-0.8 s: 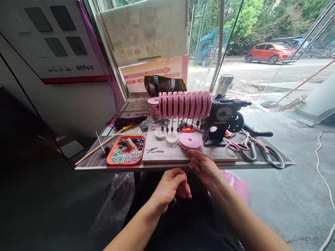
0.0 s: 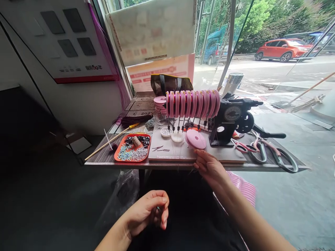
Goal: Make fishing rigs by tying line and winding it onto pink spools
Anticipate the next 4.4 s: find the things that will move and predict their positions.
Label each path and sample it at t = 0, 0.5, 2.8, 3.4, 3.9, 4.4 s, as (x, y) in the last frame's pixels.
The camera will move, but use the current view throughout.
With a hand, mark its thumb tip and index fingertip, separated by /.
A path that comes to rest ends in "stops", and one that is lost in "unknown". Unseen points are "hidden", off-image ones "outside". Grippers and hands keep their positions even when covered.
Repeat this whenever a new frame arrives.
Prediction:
right hand: (195, 149)/(196, 153) (195, 149)/(197, 152) outside outside unknown

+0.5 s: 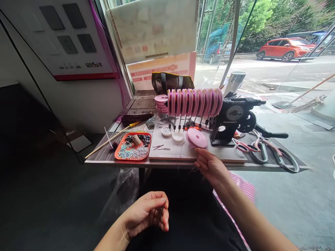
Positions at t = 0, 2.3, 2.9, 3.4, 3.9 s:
right hand: (196, 148)/(198, 152) outside outside unknown

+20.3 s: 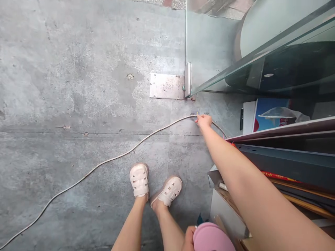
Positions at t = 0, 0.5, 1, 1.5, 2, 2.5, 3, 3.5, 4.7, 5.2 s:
pink foam spool with fishing line: (213, 239) (213, 240) (215, 240) (214, 239) (216, 239) (217, 240) (218, 240) (218, 242) (223, 244) (224, 245)

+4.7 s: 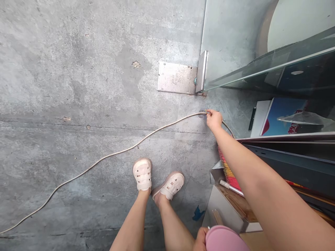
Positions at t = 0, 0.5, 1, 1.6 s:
right hand: (205, 112)/(207, 112) (206, 112)/(207, 111) (205, 113)/(206, 111) (205, 121)/(206, 111)

